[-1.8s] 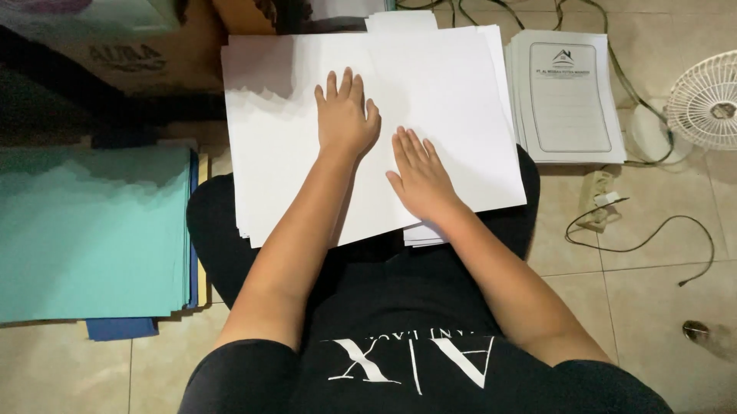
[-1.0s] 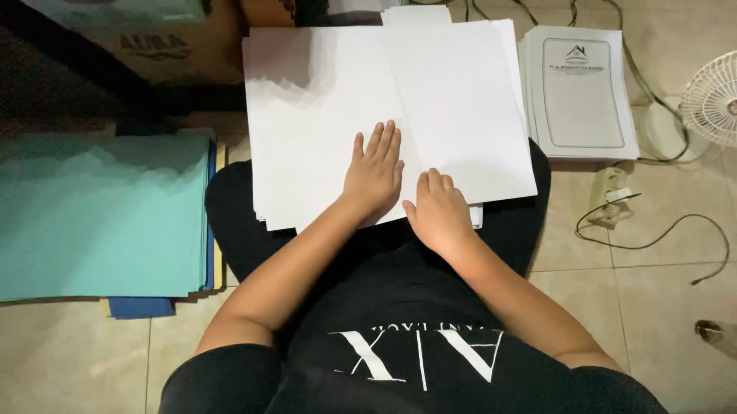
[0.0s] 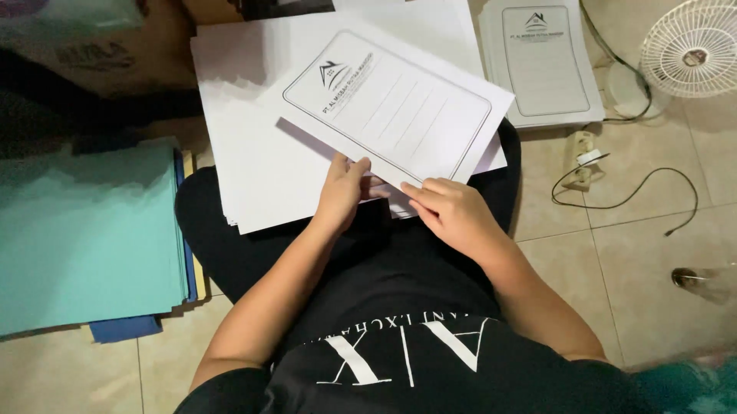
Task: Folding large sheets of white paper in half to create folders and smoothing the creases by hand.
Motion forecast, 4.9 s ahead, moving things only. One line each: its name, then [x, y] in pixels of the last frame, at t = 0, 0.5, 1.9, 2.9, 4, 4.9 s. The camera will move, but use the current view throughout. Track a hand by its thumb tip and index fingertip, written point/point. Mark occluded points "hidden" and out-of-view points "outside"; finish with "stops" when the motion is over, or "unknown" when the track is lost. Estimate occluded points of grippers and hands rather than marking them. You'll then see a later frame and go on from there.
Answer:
white printed folder sheet: [391, 109] [478, 93] [546, 62] stops
white printed folder sheet: [276, 144] [276, 144] [276, 144] [351, 113] [351, 111] [355, 105]
left hand: [362, 160]/[358, 153] [416, 135]/[426, 109] [391, 129]/[397, 124] [390, 124]/[397, 119] [391, 122]/[398, 119] [326, 90]/[342, 84]
right hand: [415, 196]/[405, 189] [528, 182]/[506, 164] [539, 129]/[547, 121] [516, 108]/[495, 113] [503, 129]/[513, 98] [393, 146]/[394, 119]

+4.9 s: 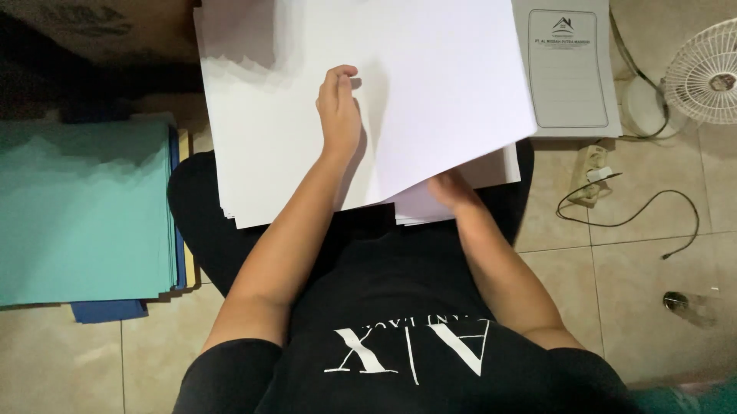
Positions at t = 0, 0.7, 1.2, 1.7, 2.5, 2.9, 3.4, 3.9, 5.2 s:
white printed folder sheet: [371, 98] [361, 108] [366, 98] [372, 100] [370, 101] [373, 95] [362, 113] [369, 96] [366, 95]
left hand: [344, 80]/[360, 74] [262, 139]/[260, 139] [358, 84]/[350, 55] [358, 69]/[352, 34] [350, 67]/[340, 33] [374, 92]/[371, 62] [363, 42]/[357, 10] [356, 71]/[347, 39] [363, 38]/[364, 11]
right hand: [409, 145]/[411, 117] [391, 149]/[391, 123] [389, 151]/[388, 117] [371, 85]/[372, 51] [361, 46]/[362, 13] [382, 125]/[386, 94] [384, 179]/[385, 140] [382, 127]/[385, 93] [384, 131]/[389, 100]

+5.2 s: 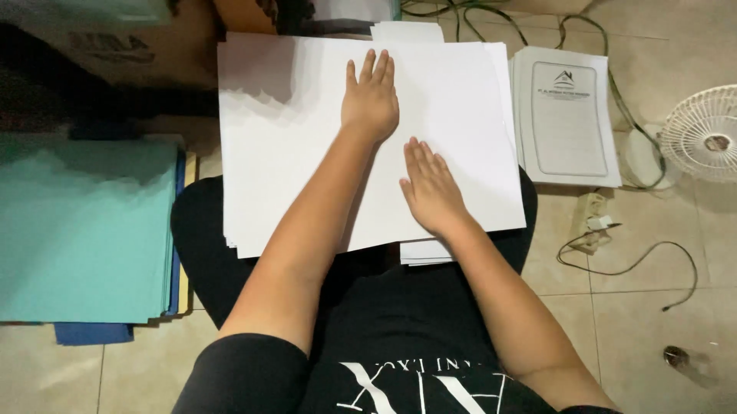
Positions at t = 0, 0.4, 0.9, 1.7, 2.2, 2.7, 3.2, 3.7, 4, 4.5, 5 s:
white printed folder sheet: [386, 140] [385, 145] [391, 137] [390, 146] [387, 137] [394, 147] [399, 150] [415, 122] [432, 113] [466, 155] [619, 110]
left hand: [388, 88]/[390, 62] [379, 119]/[377, 90] [368, 115]/[359, 83] [393, 98]/[388, 67] [380, 112]/[378, 82] [368, 129]/[369, 94] [367, 125]/[371, 96] [375, 190]/[394, 174] [415, 218]/[415, 176] [425, 203]/[431, 195] [434, 180]/[438, 158]
right hand: [403, 177]/[408, 147] [398, 161]/[406, 130] [381, 94]/[387, 63] [411, 226]/[415, 191] [401, 178]/[406, 143] [383, 91]/[395, 60] [413, 212]/[438, 177] [484, 187]/[483, 155] [462, 230]/[442, 210] [500, 254]/[494, 239] [575, 174]/[592, 169]

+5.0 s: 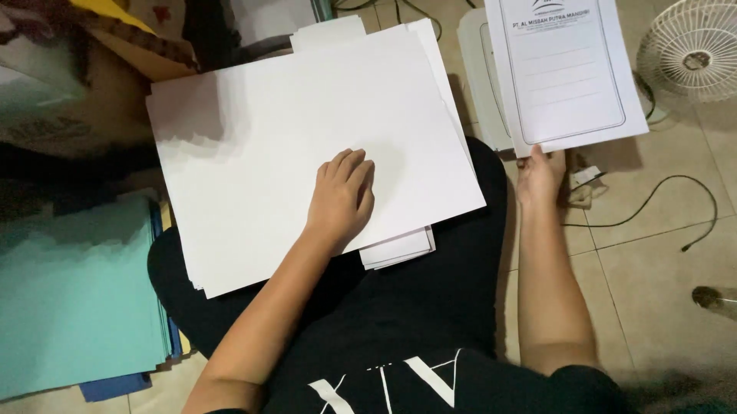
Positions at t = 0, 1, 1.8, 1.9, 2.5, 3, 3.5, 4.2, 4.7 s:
white printed folder sheet: [561, 63] [523, 86] stops
white printed folder sheet: [317, 155] [317, 155] [304, 167] [319, 157] [336, 168] [340, 160] [338, 154] [346, 157] [343, 149]
left hand: [369, 186]/[371, 162] [365, 190]/[370, 173] [113, 195]/[189, 161] [138, 201]/[184, 184] [260, 219]/[219, 186] [332, 141]/[333, 118] [321, 138]/[311, 112] [317, 132]/[309, 113] [318, 133]/[307, 107]
right hand: [537, 139]/[555, 128] [471, 189]/[475, 177] [391, 221]/[374, 187] [398, 192]/[386, 177] [372, 213]/[372, 180] [364, 199]/[365, 164] [350, 178]/[350, 142] [324, 119]/[325, 85] [349, 157]/[347, 123]

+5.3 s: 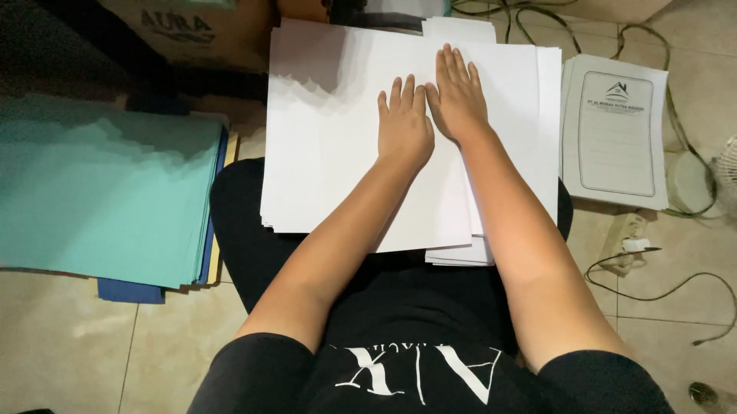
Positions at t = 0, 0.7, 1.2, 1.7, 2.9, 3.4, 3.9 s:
left hand: [417, 118]/[420, 88] [448, 90]/[439, 57] [424, 116]/[423, 84] [428, 101]/[418, 81] [419, 115]/[418, 87] [416, 114]/[417, 84] [412, 115]/[413, 83]
right hand: [431, 84]/[443, 53] [441, 201]/[455, 164] [435, 165]/[448, 131] [429, 94]/[445, 61] [437, 168]/[448, 134] [439, 191]/[453, 156] [429, 75]/[440, 44]

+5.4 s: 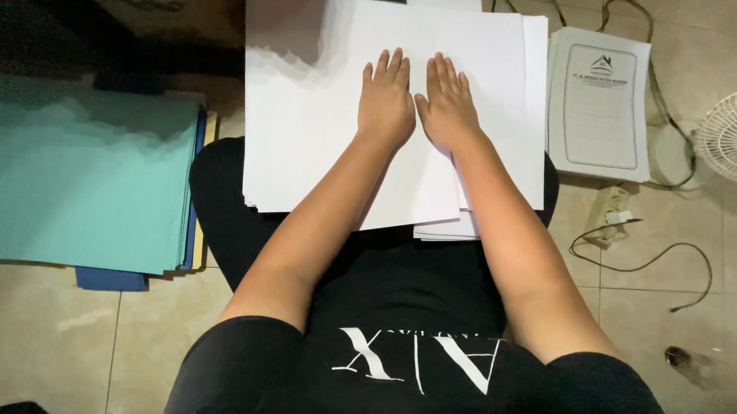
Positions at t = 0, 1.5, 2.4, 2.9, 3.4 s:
white printed folder sheet: [415, 117] [417, 120] [475, 73] [438, 128] [664, 114]
left hand: [403, 95]/[403, 61] [425, 152]/[429, 123] [405, 190]/[417, 138] [414, 182]/[415, 193] [449, 155]/[453, 147]
right hand: [420, 97]/[434, 62] [420, 204]/[436, 172] [483, 194]/[466, 172] [494, 232]/[480, 219] [613, 171]/[617, 173]

